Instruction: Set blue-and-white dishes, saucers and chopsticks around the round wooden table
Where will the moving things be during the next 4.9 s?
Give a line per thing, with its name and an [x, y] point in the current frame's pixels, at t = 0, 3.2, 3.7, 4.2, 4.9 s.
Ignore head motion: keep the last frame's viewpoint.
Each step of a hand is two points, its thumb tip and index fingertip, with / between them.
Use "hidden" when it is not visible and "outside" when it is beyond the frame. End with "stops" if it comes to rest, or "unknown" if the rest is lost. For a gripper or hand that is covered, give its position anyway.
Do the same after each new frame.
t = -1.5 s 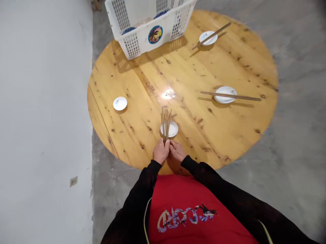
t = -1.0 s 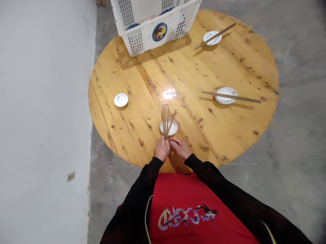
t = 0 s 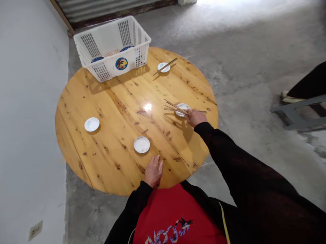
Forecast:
bundle of wooden chopsticks: [178, 110] [176, 125] [181, 125] [193, 128] [205, 108]
small white saucer: [92, 125] [95, 127] [100, 126] [138, 144] [143, 143]
left hand: [161, 162]/[161, 157] [93, 132]/[95, 134] [98, 130]/[100, 131] [133, 147]/[134, 151] [135, 146]/[135, 149]
right hand: [184, 116]/[186, 115] [167, 121]/[170, 127] [166, 124]/[168, 129] [177, 129]/[177, 137] [192, 113]/[195, 118]

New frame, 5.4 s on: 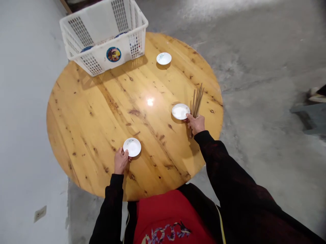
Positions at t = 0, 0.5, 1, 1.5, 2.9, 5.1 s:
bundle of wooden chopsticks: [196, 108] [187, 114] [207, 126] [268, 122] [262, 56] [162, 57]
small white saucer: [132, 147] [145, 140] [173, 124] [167, 123] [172, 121] [176, 64]
small white saucer: [180, 111] [173, 120] hidden hidden hidden hidden
left hand: [128, 150]/[127, 151] [139, 143]/[139, 144] [165, 127]/[165, 129] [164, 129]/[160, 128] [179, 120]/[171, 126] [179, 62]/[175, 69]
right hand: [185, 113]/[188, 115] [177, 124]/[181, 125] [198, 132]/[198, 133] [262, 130]/[251, 131] [260, 62]/[254, 69] [171, 56]/[171, 58]

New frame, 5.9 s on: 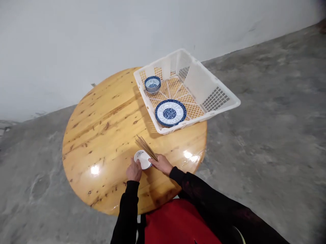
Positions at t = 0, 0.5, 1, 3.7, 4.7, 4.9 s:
bundle of wooden chopsticks: [148, 150] [146, 151] [149, 127] [197, 82] [201, 87] [202, 88]
small white saucer: [143, 159] [143, 161] [145, 143] [171, 85] stops
right hand: [148, 159]/[152, 162] [149, 163]/[148, 161] [152, 148]/[154, 148] [192, 90]/[195, 87] unknown

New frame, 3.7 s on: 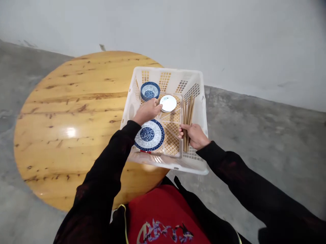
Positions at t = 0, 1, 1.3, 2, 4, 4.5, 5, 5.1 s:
bundle of wooden chopsticks: [187, 122] [183, 133] [182, 135] [199, 107] [126, 161] [191, 165] [180, 108] [174, 107]
left hand: [160, 106]/[160, 106] [100, 174]/[105, 165] [105, 173]/[110, 166] [114, 174]/[118, 168] [167, 129]/[160, 139] [210, 150]/[203, 151] [155, 160]/[149, 142] [122, 166]/[117, 153]

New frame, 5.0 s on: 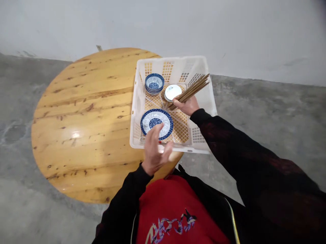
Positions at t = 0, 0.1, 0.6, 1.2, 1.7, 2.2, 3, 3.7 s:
bundle of wooden chopsticks: [188, 92] [182, 93] [180, 94] [186, 120] [187, 122] [186, 122] [186, 118] [186, 118]
left hand: [170, 142]/[164, 125] [138, 153]/[133, 140] [124, 163]/[123, 156] [122, 165]/[125, 159] [117, 169]/[121, 164] [121, 169]/[124, 163] [124, 176]/[127, 171] [121, 178]/[124, 173]
right hand: [173, 101]/[172, 102] [169, 102]/[168, 104] [169, 102]/[169, 103] [178, 127]/[182, 129] [182, 130]/[186, 128] [182, 131]/[185, 129] [183, 128]/[185, 125] [170, 124]/[174, 128]

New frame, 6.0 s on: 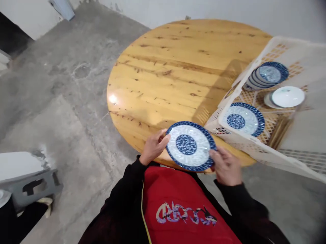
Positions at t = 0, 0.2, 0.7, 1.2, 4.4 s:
blue-and-white patterned plate: [190, 145] [167, 149] [159, 145] [161, 141] [156, 114]
left hand: [169, 135]/[171, 132] [151, 143]/[154, 140] [146, 147]/[149, 145] [146, 141]/[150, 139] [143, 108]/[145, 108]

